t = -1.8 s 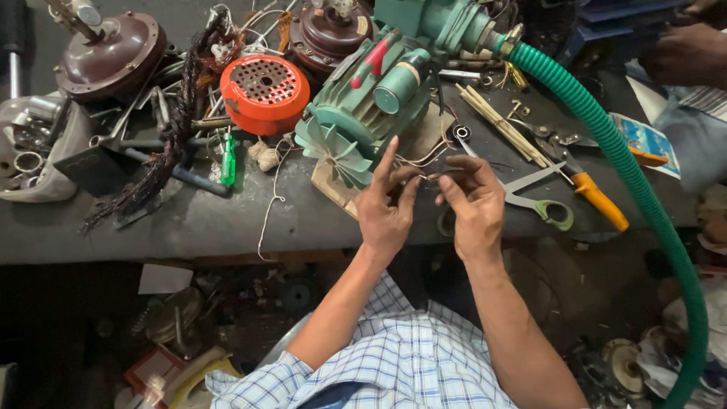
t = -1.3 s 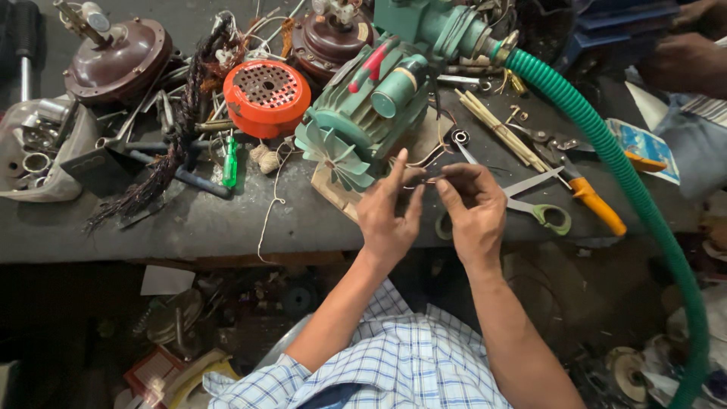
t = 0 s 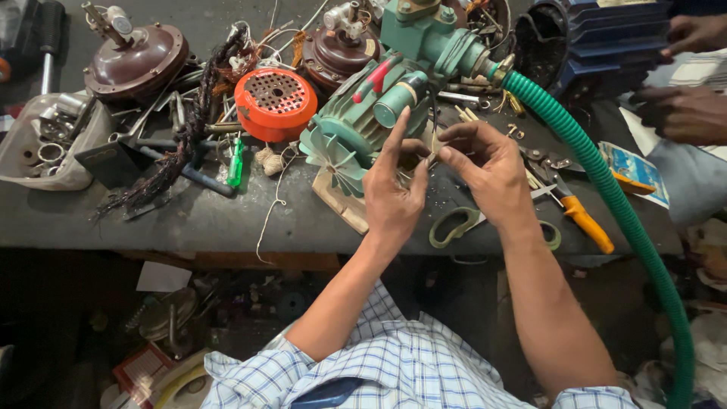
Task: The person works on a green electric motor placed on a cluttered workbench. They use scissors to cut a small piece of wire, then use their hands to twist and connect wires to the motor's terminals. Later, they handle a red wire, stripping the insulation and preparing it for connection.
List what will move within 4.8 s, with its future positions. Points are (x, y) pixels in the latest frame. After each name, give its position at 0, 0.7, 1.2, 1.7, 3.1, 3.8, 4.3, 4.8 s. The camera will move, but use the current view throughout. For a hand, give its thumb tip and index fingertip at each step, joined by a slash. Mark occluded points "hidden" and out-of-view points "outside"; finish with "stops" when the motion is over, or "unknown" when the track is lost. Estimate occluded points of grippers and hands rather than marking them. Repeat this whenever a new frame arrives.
right hand: (441, 151)/(441, 138) (440, 165)/(448, 133) (439, 168)/(451, 136) (448, 168)/(442, 154) (442, 164)/(448, 161) (441, 171)/(446, 157) (442, 169)/(448, 157) (448, 160)/(450, 157)

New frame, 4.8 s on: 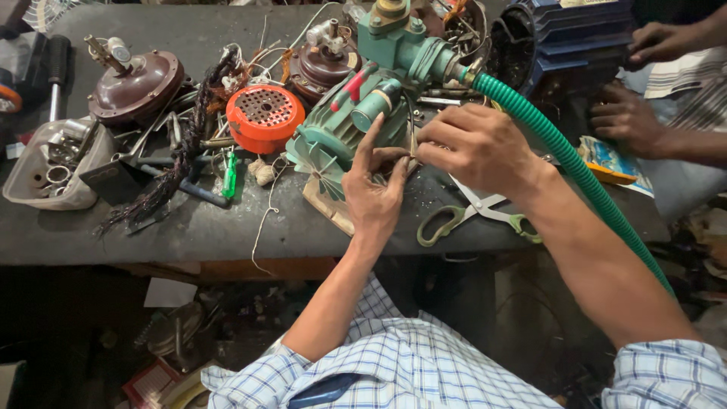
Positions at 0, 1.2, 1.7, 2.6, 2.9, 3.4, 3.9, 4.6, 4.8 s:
right hand: (425, 154)/(425, 151) (422, 162)/(422, 149) (432, 149)/(431, 138) (427, 162)/(424, 158) (419, 161)/(423, 156) (415, 166)/(420, 158) (426, 155)/(426, 149) (417, 159)/(416, 161) (417, 160)/(420, 156)

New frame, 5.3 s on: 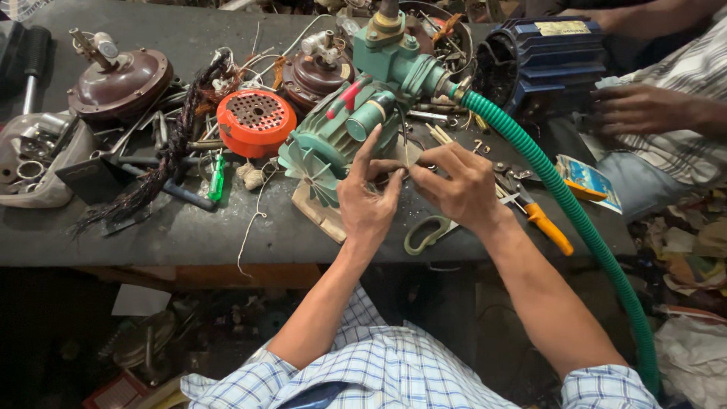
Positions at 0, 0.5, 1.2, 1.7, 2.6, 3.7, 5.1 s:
right hand: (414, 178)/(418, 172) (410, 170)/(419, 166) (415, 172)/(418, 160) (416, 173)/(413, 158) (416, 169)/(414, 156) (414, 178)/(413, 162) (410, 172)/(416, 170)

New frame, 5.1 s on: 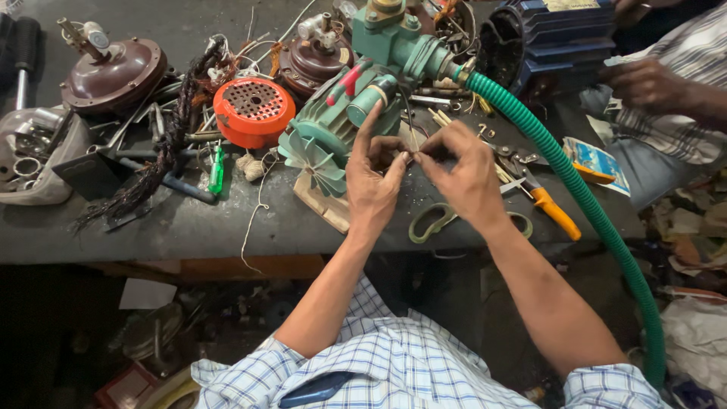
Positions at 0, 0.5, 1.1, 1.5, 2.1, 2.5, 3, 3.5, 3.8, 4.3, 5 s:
right hand: (417, 158)/(424, 155) (419, 150)/(415, 157) (424, 147)/(417, 149) (421, 141)/(409, 140) (422, 145)/(399, 146) (416, 145)/(382, 148) (417, 144)/(409, 145) (420, 149)/(416, 151) (419, 157)/(423, 154) (415, 157)/(425, 149) (421, 154)/(419, 156)

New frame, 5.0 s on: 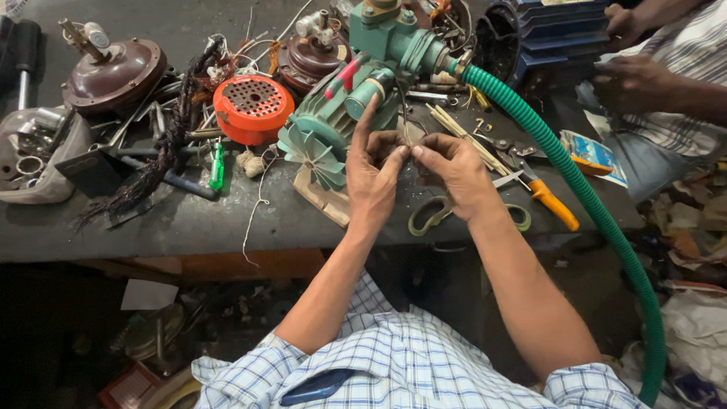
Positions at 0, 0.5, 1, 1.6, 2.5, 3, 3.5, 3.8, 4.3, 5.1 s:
thin motor lead wires: (408, 142) (408, 143) (407, 143) (401, 141) (416, 129) (420, 128) (423, 133) (425, 135) (422, 136) (404, 149)
left hand: (405, 153)/(373, 98) (405, 154)/(374, 98) (405, 153)/(375, 103) (397, 159)/(367, 109) (384, 166)/(372, 118) (397, 203)/(396, 153) (392, 193)/(398, 167) (386, 192)/(373, 170) (388, 181)/(364, 165) (390, 169)/(363, 153)
right hand: (418, 151)/(416, 153) (415, 154)/(423, 147) (413, 153)/(413, 137) (422, 153)/(408, 137) (424, 138)/(426, 127) (429, 136)/(432, 129) (432, 138)/(434, 131) (433, 139)/(434, 131) (430, 141)/(430, 133) (419, 159)/(411, 156)

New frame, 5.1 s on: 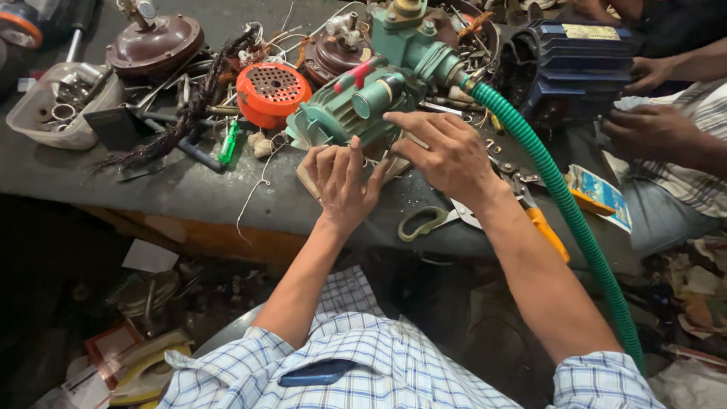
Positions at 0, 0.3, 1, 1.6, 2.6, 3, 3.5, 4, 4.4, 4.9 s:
left hand: (382, 159)/(356, 134) (381, 159)/(356, 131) (392, 148)/(376, 98) (389, 146)/(379, 91) (393, 148)/(373, 94) (403, 152)/(371, 93) (397, 155)/(380, 98) (388, 149)/(380, 97) stops
right hand: (409, 151)/(402, 146) (405, 150)/(399, 142) (400, 150)/(394, 127) (392, 144)/(389, 118) (413, 136)/(420, 122) (409, 131)/(414, 125) (408, 131)/(400, 127) (399, 143)/(407, 134) (404, 142)/(411, 131) (406, 146)/(416, 134)

